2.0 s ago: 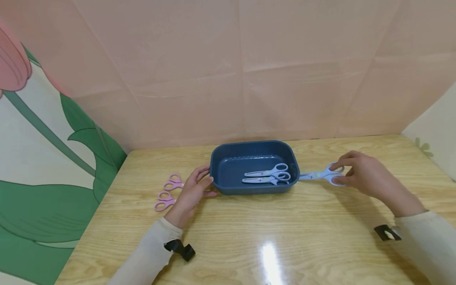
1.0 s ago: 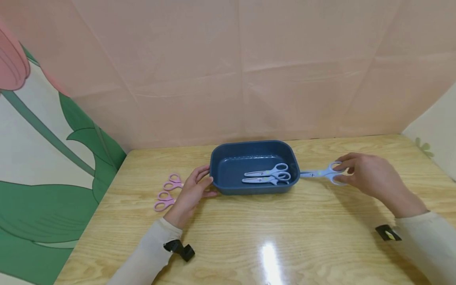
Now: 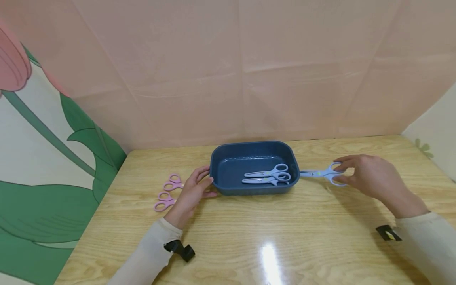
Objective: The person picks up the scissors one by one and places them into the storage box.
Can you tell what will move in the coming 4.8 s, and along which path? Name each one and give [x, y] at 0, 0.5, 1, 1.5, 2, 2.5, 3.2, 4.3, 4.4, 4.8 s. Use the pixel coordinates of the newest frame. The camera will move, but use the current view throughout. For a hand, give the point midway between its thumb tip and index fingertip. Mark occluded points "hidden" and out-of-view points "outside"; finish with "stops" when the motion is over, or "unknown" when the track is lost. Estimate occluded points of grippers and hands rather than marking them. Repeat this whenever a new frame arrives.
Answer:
light blue scissors: [321, 173] [322, 171] [323, 161] [323, 158] [322, 155] [320, 154] [316, 157] [306, 157] [304, 156] [294, 156]
right hand: [342, 178] [342, 175] [347, 166] [348, 162] [347, 161] [344, 160] [341, 165] [329, 162] [327, 162] [316, 160]

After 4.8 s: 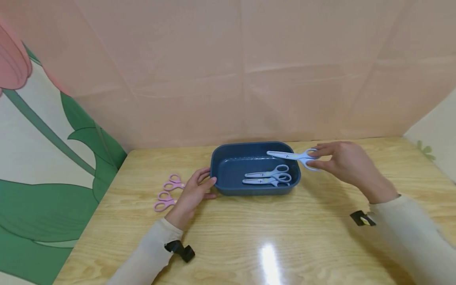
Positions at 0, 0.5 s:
light blue scissors: [295, 157] [286, 150]
right hand: [317, 161] [308, 153]

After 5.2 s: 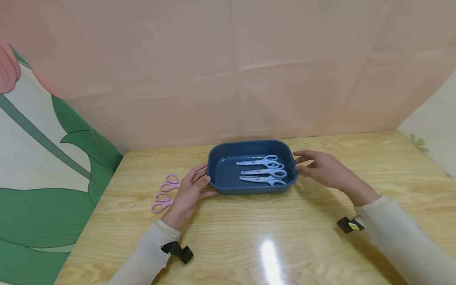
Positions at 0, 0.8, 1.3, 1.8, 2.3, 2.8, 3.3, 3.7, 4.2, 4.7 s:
pink scissors: [167, 203] [167, 203] [167, 203] [167, 203] [167, 203] [170, 203] [171, 204] [173, 199] [174, 190] [175, 187]
left hand: [217, 171] [213, 168] [190, 158] [177, 159] [170, 180] [170, 201] [169, 206] [171, 199] [173, 189] [173, 185]

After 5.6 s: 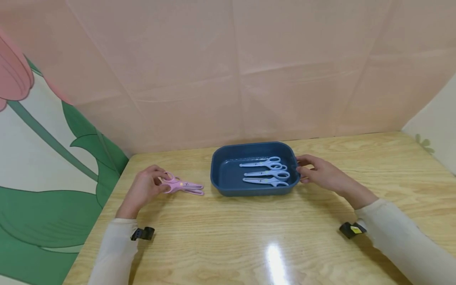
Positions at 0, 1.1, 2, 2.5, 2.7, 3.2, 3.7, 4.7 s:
pink scissors: [178, 185] [183, 180] [190, 176] [196, 174] [199, 172] [204, 170] [211, 168] [221, 169]
left hand: [178, 185] [182, 180] [188, 175] [192, 174] [195, 173] [200, 171] [208, 168] [219, 169]

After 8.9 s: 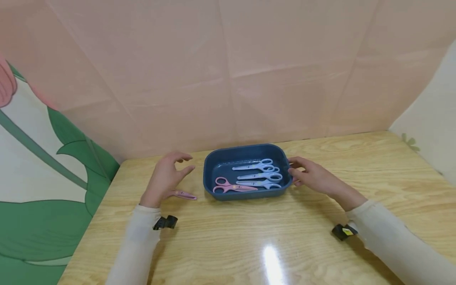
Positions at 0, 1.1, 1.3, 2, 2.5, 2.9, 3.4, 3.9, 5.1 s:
pink scissors: [178, 193] [177, 193] [177, 193] [178, 192] [178, 187] [181, 186] [181, 185] [178, 184] [169, 177]
left hand: [202, 164] [179, 188] [178, 189] [176, 191] [178, 185] [180, 184] [181, 183] [178, 181] [168, 175]

